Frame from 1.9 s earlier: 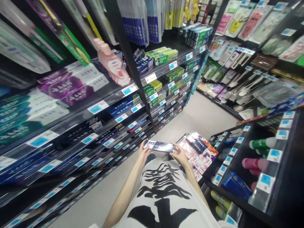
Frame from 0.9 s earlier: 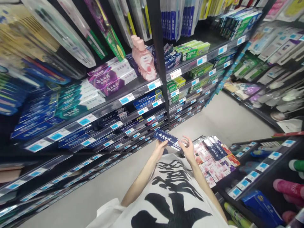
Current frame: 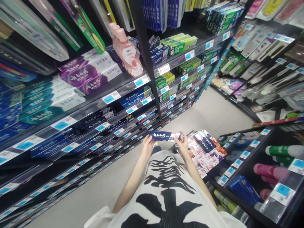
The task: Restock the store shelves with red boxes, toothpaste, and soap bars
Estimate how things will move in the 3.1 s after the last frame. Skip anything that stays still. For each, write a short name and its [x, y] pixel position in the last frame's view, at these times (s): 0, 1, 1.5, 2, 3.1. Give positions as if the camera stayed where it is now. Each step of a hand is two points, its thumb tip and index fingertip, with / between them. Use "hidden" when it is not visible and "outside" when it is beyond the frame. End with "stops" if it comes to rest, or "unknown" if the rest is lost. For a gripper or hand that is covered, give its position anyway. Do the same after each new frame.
dark blue toothpaste box: [164, 136] [166, 141] [178, 156] [177, 158] [154, 147]
left hand: [152, 136]/[152, 135] [169, 145]/[165, 138] [174, 160]/[180, 154] [167, 152]/[165, 141] unknown

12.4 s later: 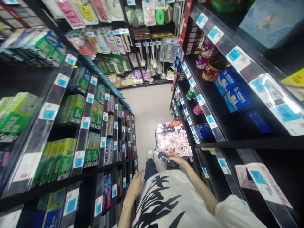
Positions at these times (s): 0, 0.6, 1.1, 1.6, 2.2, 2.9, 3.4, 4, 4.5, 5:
dark blue toothpaste box: [164, 156] [151, 154] [153, 171] [170, 195] outside [184, 202] outside outside outside outside
left hand: [143, 176]/[145, 166] [148, 154]/[157, 153] [155, 180]/[164, 172] [170, 199]/[179, 191] outside/[197, 225] unknown
right hand: [168, 159]/[169, 157] [155, 155]/[149, 158] unknown

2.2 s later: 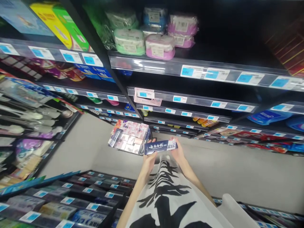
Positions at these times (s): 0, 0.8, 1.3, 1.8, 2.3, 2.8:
dark blue toothpaste box: [161, 146] [146, 145] [171, 177] [172, 213] outside outside
right hand: [176, 138]/[172, 139] [150, 157]/[154, 154] [163, 194]/[166, 189] outside outside outside

